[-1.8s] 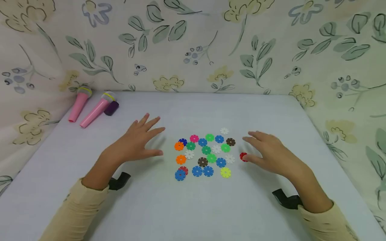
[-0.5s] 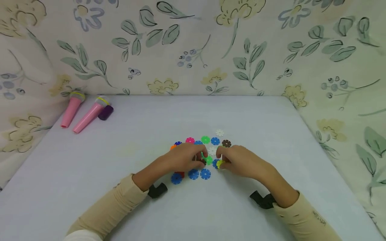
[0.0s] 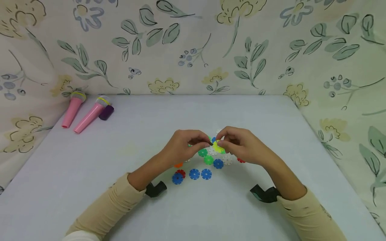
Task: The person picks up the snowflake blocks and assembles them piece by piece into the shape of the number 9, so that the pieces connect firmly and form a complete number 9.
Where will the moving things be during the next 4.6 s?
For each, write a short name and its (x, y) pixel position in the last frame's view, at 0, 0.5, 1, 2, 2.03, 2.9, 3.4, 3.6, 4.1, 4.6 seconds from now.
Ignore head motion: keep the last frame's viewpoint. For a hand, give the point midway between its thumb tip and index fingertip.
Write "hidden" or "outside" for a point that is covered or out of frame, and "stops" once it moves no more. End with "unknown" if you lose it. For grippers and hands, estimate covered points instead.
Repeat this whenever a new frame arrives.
brown snowflake block: (210, 144) hidden hidden (198, 145) (198, 145) hidden hidden hidden (195, 145) (192, 147)
yellow snowflake block: (218, 146) (216, 151) (212, 150) (207, 144) (207, 144) (205, 141) (207, 143) (207, 143) (203, 143) (200, 145)
light green snowflake block: (223, 151) hidden hidden (223, 151) (223, 151) (215, 142) (213, 145) (213, 145) (210, 145) (208, 146)
left hand: (209, 146) (209, 151) (206, 150) (205, 147) (205, 147) (202, 139) (204, 142) (205, 143) (207, 145) (210, 148)
right hand: (219, 144) (215, 148) (212, 146) (223, 152) (223, 152) (216, 140) (214, 143) stops

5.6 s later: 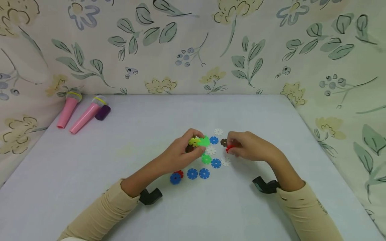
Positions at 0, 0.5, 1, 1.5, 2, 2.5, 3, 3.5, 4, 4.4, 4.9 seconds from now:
brown snowflake block: (189, 148) (191, 150) (189, 148) (186, 146) (184, 144) (187, 149) (190, 154) (187, 154) (185, 155) (183, 155) (187, 142)
yellow snowflake block: (194, 142) (196, 143) (196, 145) (195, 142) (190, 141) (185, 142) hidden hidden hidden (186, 149) (184, 145)
light green snowflake block: (204, 142) (204, 143) (204, 145) (202, 142) hidden hidden hidden hidden hidden hidden (190, 146)
red snowflake block: (231, 147) (217, 142) (213, 143) (211, 140) (206, 141) (204, 141) (206, 141) (207, 143) (205, 141) (198, 137) (197, 141)
white snowflake block: (226, 161) (226, 161) hidden hidden hidden (224, 156) (214, 144) (214, 145) (211, 144) (205, 139) (206, 145)
left hand: (203, 145) (204, 146) (203, 146) (204, 145) (201, 140) (201, 140) (202, 140) (204, 144) (203, 142) (199, 134) (205, 145)
right hand: (228, 152) (215, 147) (209, 146) (206, 143) (221, 160) (225, 157) (217, 143) (216, 144) (213, 141) (208, 146) (207, 162)

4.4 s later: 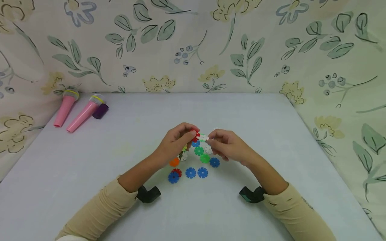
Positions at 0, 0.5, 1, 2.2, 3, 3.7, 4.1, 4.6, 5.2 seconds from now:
brown snowflake block: (181, 155) (185, 141) hidden hidden hidden (175, 156) (180, 156) (186, 157) (187, 152)
yellow snowflake block: (184, 149) (182, 145) (177, 139) (179, 141) (176, 146) (173, 150) (177, 151) (182, 152) (183, 148)
light green snowflake block: hidden (189, 145) (182, 139) (183, 140) (183, 141) hidden hidden (179, 149) (179, 146)
red snowflake block: (196, 136) (196, 140) (190, 133) (191, 135) (190, 136) (177, 133) (170, 134) hidden hidden
white snowflake block: (203, 138) (205, 144) (199, 137) (200, 138) (198, 139) (185, 133) (179, 134) hidden hidden
light green snowflake block: (205, 158) (205, 158) (206, 159) (210, 139) (206, 139) (195, 131) (188, 136) (189, 131) (194, 130)
pink snowflake block: hidden hidden hidden hidden hidden (188, 140) (193, 137) (200, 133) (209, 128)
left hand: (197, 134) (204, 144) (198, 137) (199, 139) (200, 141) (189, 135) (186, 136) (185, 131) (190, 130)
right hand: (206, 145) (206, 161) (205, 162) (211, 143) (206, 145) (199, 141) (185, 141) (189, 136) (207, 127)

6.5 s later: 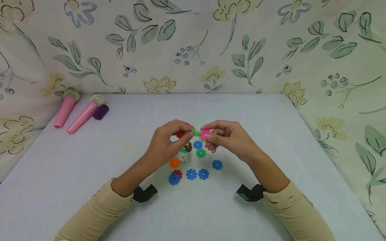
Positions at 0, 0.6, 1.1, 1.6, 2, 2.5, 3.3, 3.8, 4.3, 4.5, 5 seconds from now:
brown snowflake block: (188, 147) (187, 147) (189, 147) (192, 160) (185, 162) (185, 168) (179, 168) (180, 170) (184, 172) stops
yellow snowflake block: hidden hidden hidden (185, 157) (178, 156) (179, 161) (175, 162) (177, 164) stops
red snowflake block: (180, 134) (180, 134) (181, 136) (180, 140) (180, 143) hidden hidden hidden hidden hidden hidden
light green snowflake block: (197, 133) (195, 132) (195, 133) (191, 128) (184, 125) (187, 129) (187, 132) (189, 135) stops
pink snowflake block: (205, 135) (204, 134) (203, 136) (200, 126) (194, 125) (198, 129) (198, 134) stops
white snowflake block: hidden hidden hidden hidden (218, 131) (218, 132) (210, 134) (209, 135) (206, 136) stops
left hand: (193, 134) (193, 134) (194, 135) (191, 129) (187, 124) (196, 129) (197, 134) (199, 137) stops
right hand: (204, 135) (203, 134) (202, 135) (215, 121) (220, 129) (219, 131) (209, 134) (207, 136) (204, 136) stops

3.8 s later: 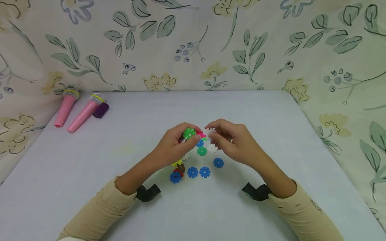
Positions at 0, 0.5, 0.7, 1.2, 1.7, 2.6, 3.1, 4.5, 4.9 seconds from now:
brown snowflake block: (181, 169) (184, 170) (186, 171) (186, 171) (187, 159) (195, 159) (197, 158) (198, 157) (190, 159)
yellow snowflake block: (177, 163) (179, 164) (180, 164) (180, 164) (180, 155) (189, 155) (191, 153) (191, 156) (184, 157)
red snowflake block: hidden hidden hidden hidden hidden hidden (181, 136) (179, 147) (175, 148)
light green snowflake block: (189, 133) (188, 134) (187, 134) (188, 135) (181, 129) (184, 127) (187, 130) (173, 133) (171, 135)
pink snowflake block: (201, 135) (199, 134) (199, 134) (199, 134) (191, 128) (192, 124) (195, 129) (182, 129) (178, 133)
white snowflake block: (209, 134) (207, 134) (206, 134) (206, 134) (199, 125) (198, 123) (203, 130) (186, 125) (185, 129)
brown snowflake block: (226, 140) (226, 140) (226, 140) (226, 140) (226, 140) (219, 137) (213, 137) (197, 125) (195, 133)
left hand: (200, 136) (199, 136) (198, 135) (199, 136) (193, 129) (196, 123) (201, 130) (189, 127) (189, 131)
right hand: (208, 134) (205, 134) (204, 133) (204, 134) (217, 129) (219, 137) (215, 135) (208, 157) (202, 158)

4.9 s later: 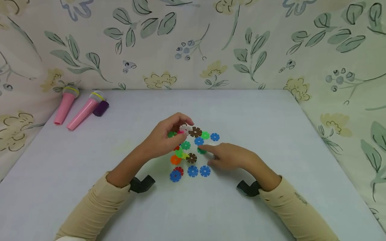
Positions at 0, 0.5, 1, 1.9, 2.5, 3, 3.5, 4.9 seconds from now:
pink snowflake block: (179, 132) (181, 135) (181, 135) (180, 137) (181, 139) (173, 133) (165, 134) hidden
white snowflake block: (186, 129) (187, 130) (187, 130) (187, 132) (189, 135) (177, 129) (169, 127) hidden
brown snowflake block: (195, 132) (197, 132) (197, 132) (197, 134) (197, 137) (187, 128) (178, 124) hidden
dark green snowflake block: (202, 151) (213, 156) (208, 137) (206, 135) (203, 136) (198, 125) (188, 124) (192, 130)
dark blue snowflake block: (179, 141) (179, 141) (179, 141) (179, 141) (179, 141) (179, 141) (179, 141) (206, 135)
left hand: (189, 130) (196, 134) (197, 134) (198, 137) (198, 140) (190, 132) (185, 127) (190, 132)
right hand: (203, 158) (211, 158) (208, 142) (206, 140) (205, 141) (203, 135) (182, 140) (207, 134)

